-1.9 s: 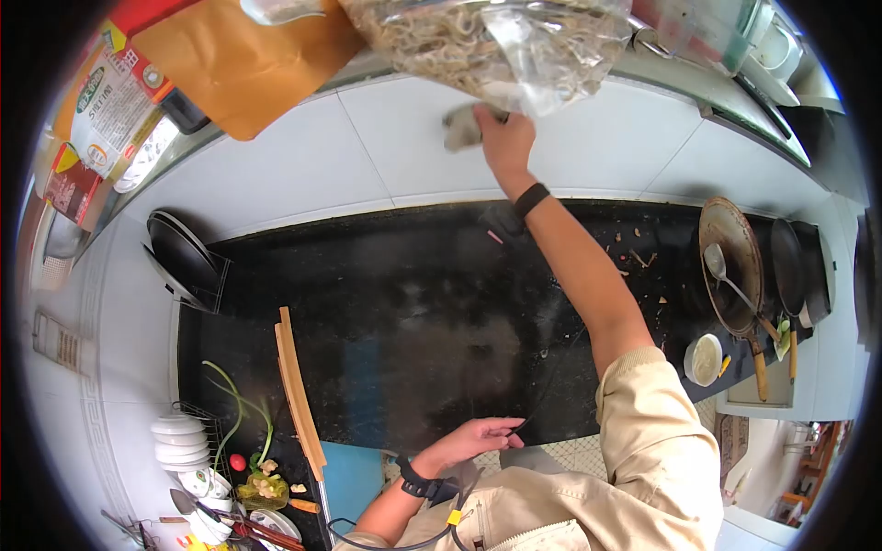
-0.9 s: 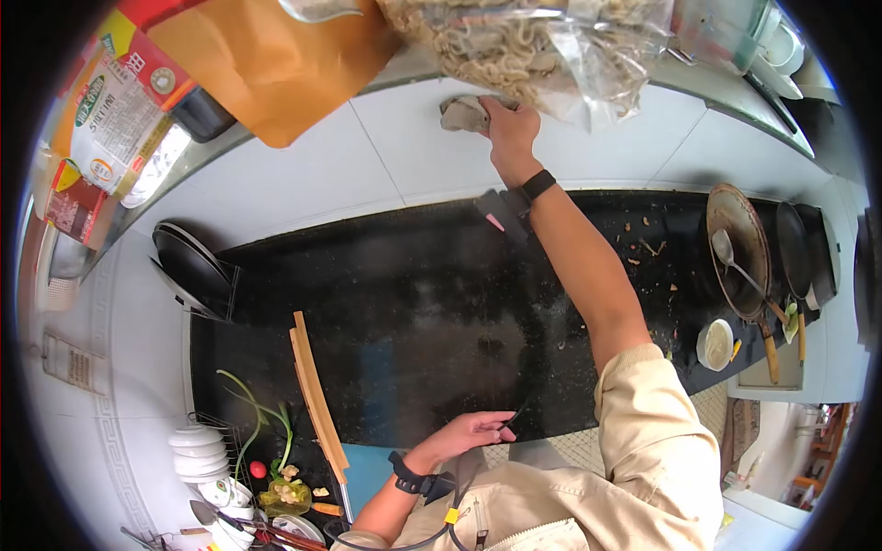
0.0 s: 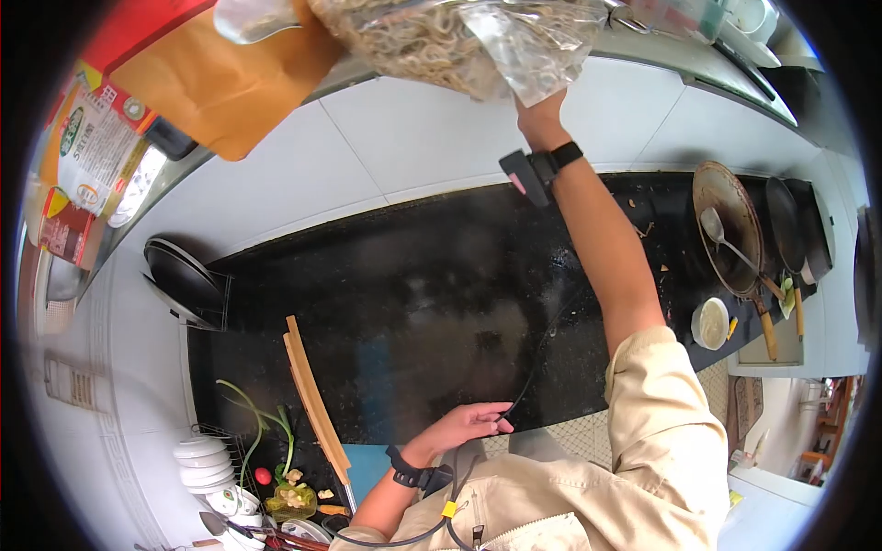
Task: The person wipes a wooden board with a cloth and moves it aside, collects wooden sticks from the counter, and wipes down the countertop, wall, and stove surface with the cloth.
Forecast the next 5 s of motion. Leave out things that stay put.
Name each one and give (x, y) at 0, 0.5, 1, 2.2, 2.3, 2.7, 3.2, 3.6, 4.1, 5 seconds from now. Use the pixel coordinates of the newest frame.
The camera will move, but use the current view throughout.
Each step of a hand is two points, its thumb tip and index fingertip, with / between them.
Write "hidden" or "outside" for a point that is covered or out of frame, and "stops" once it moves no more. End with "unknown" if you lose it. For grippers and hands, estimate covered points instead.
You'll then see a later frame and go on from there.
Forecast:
grey cleaning cloth: (533, 148) (567, 166) (468, 177) (566, 144) (539, 144) (632, 112) (624, 164) (485, 186) (332, 223) (290, 246)
left hand: (498, 424)/(511, 403) (498, 425)/(510, 408) (474, 421)/(487, 402) unknown
right hand: (510, 53)/(517, 59) (575, 154)/(582, 159) (456, 180)/(455, 183) (552, 153)/(560, 138) (526, 156)/(534, 139) (610, 125)/(624, 107) (606, 167)/(614, 161) (483, 191)/(486, 188) (331, 233)/(334, 233) (295, 245)/(297, 240)

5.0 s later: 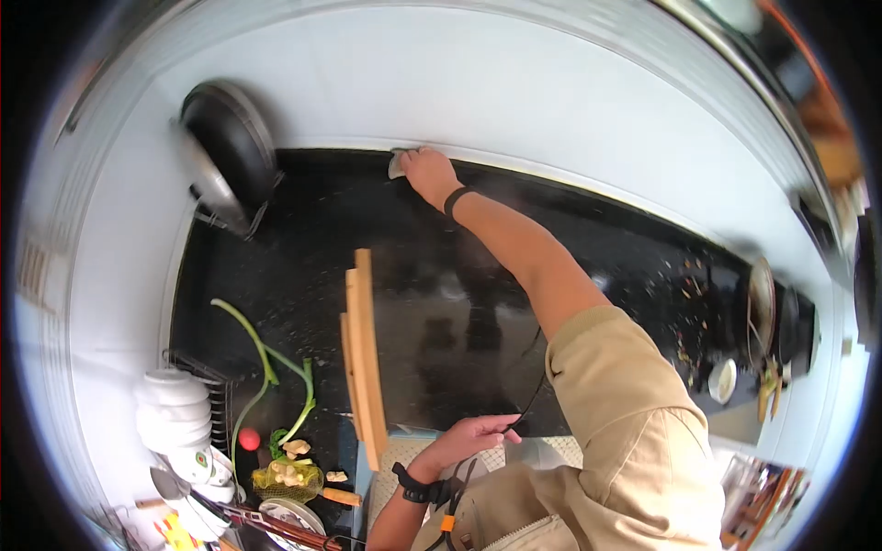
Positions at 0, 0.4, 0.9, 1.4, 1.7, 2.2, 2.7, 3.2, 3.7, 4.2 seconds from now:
grey cleaning cloth: (401, 163) (598, 199) (703, 238) (720, 250) (726, 276) (638, 338) (639, 250) (702, 323) (646, 281) (676, 341)
pile of vegetable scraps: (689, 317) (689, 317) (689, 317) (689, 317) (689, 317) (689, 317) (689, 317) (708, 329) (685, 353) (685, 353)
left hand: (503, 437)/(520, 414) (610, 447)/(617, 431) (673, 435)/(674, 425) (654, 444)/(658, 432) (645, 452)/(651, 439) (633, 486)/(638, 479) (633, 476)/(639, 468) (637, 481)/(642, 475) (626, 477)/(631, 471) (609, 497)/(615, 491)
right hand: (410, 165)/(412, 159) (605, 203)/(604, 199) (707, 240)/(706, 236) (726, 253)/(725, 245) (734, 275)/(729, 260) (647, 346)/(655, 323) (623, 271)/(634, 251) (698, 329)/(702, 316) (641, 300)/(641, 283) (667, 365)/(669, 348)

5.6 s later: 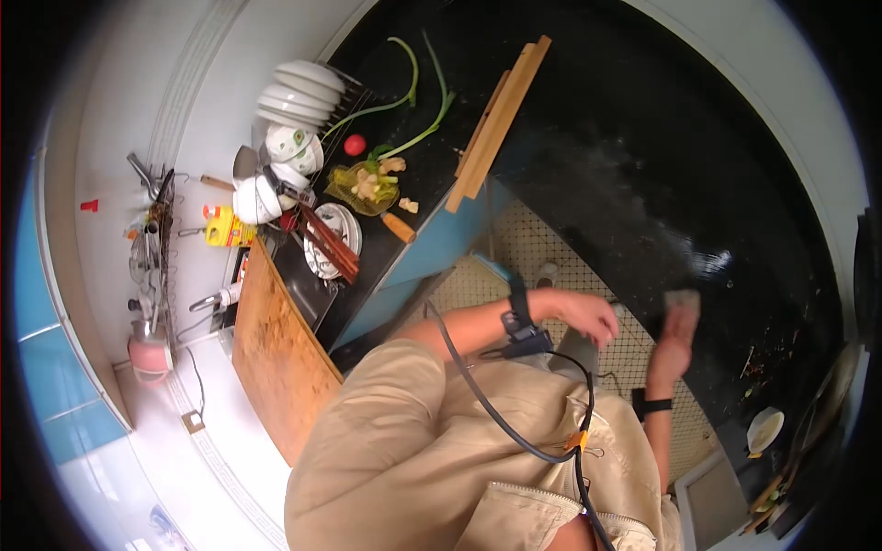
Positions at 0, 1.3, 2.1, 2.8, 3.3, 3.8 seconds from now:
grey cleaning cloth: (681, 303) (692, 296) (735, 340) stops
left hand: (607, 336)/(608, 337) (666, 263)/(672, 253) (737, 288)/(742, 285) (736, 292)/(738, 292) (736, 295)/(740, 295) (753, 258)/(752, 256)
right hand: (673, 329)/(679, 301) (684, 316)/(689, 297) (727, 352)/(733, 344) (728, 353)/(730, 350) stops

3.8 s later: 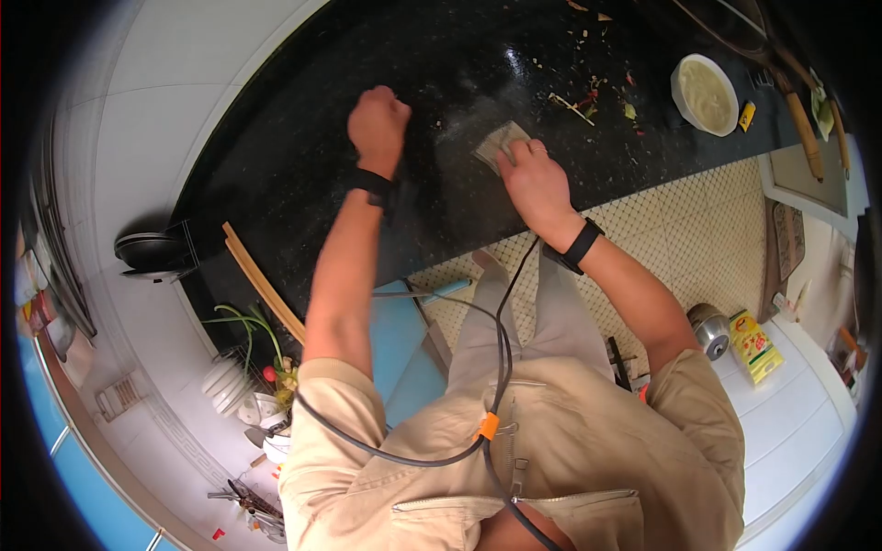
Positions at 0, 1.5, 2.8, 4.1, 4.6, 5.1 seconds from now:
grey cleaning cloth: (502, 146) (502, 144) (502, 144) (500, 144) (360, 191) (432, 157)
small tan food scrap: hidden (436, 126) hidden hidden (415, 106) hidden
left hand: (396, 100)/(391, 103) (425, 119)/(426, 115) (444, 124)/(444, 120) (422, 102)/(423, 99) (327, 220)/(325, 211) (318, 249)/(320, 240)
right hand: (511, 167)/(511, 161) (508, 164)/(510, 161) (510, 166)/(512, 160) (512, 167)/(510, 160) (379, 200)/(379, 192) (451, 186)/(442, 171)

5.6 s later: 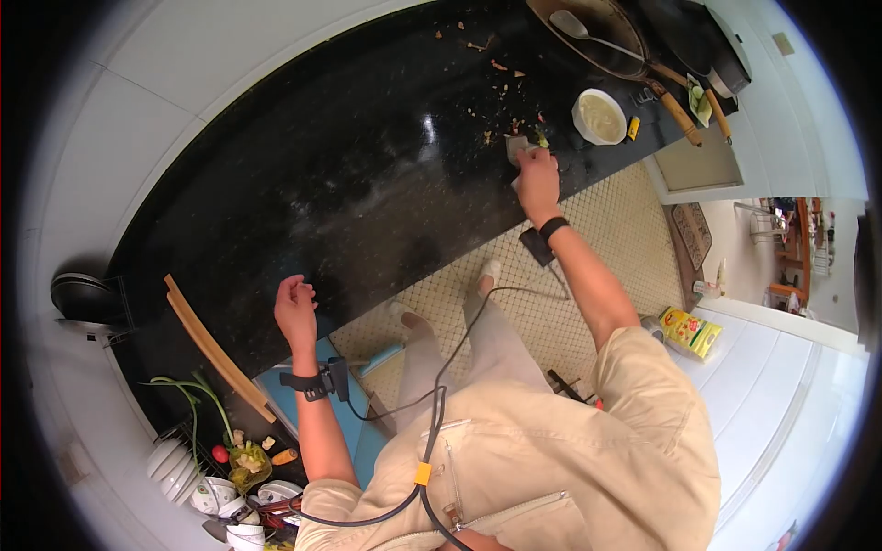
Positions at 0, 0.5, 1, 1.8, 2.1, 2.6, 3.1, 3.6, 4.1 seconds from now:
grey cleaning cloth: (520, 153) (547, 176) (424, 245) (304, 332) (266, 338) (427, 130) (429, 29) (462, 49) (469, 53)
left hand: (301, 281)/(302, 274) (404, 232)/(401, 226) (396, 290)/(387, 278) (299, 387)/(288, 375) (277, 400)/(268, 388) (418, 241)/(412, 227) (534, 234)/(528, 228) (508, 265)/(514, 264) (499, 277)/(503, 277)
right hand: (519, 171)/(513, 151) (556, 197)/(548, 179) (438, 260)/(433, 251) (324, 340)/(311, 337) (281, 340)/(273, 336) (431, 124)/(423, 119) (426, 11)/(425, 11) (463, 45)/(469, 41) (469, 47)/(471, 46)

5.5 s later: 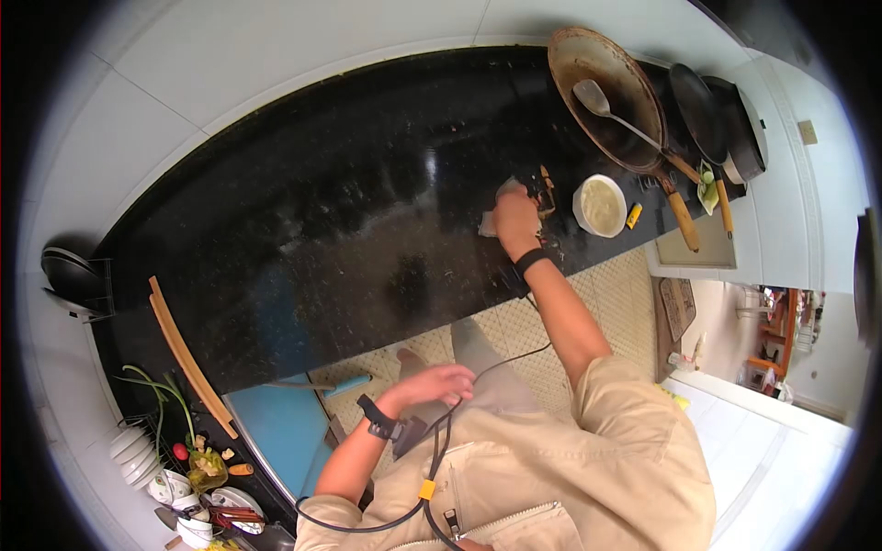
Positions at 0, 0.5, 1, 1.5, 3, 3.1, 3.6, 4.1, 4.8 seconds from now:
grey cleaning cloth: (499, 209) (481, 168) (535, 205) (556, 254) (543, 178) (535, 166) (519, 231) (512, 239) (482, 277)
pile of vegetable scraps: (542, 204) (524, 226) (525, 230) (528, 256) (512, 248) (512, 248) (509, 262) (496, 266) (491, 293)
left hand: (467, 379)/(473, 377) (473, 366)/(481, 368) (467, 385)/(475, 384) (470, 412)/(476, 412) (526, 383)/(528, 385) (525, 381)/(528, 383) (525, 371)/(529, 375) (503, 343)/(511, 343) (490, 306)/(515, 297)
right hand: (502, 201)/(505, 196) (485, 149)/(485, 144) (543, 192)/(544, 189) (567, 256)/(564, 244) (557, 190)/(549, 177) (547, 169)/(537, 159) (539, 239)/(526, 227) (527, 254)/(515, 239) (501, 281)/(486, 274)

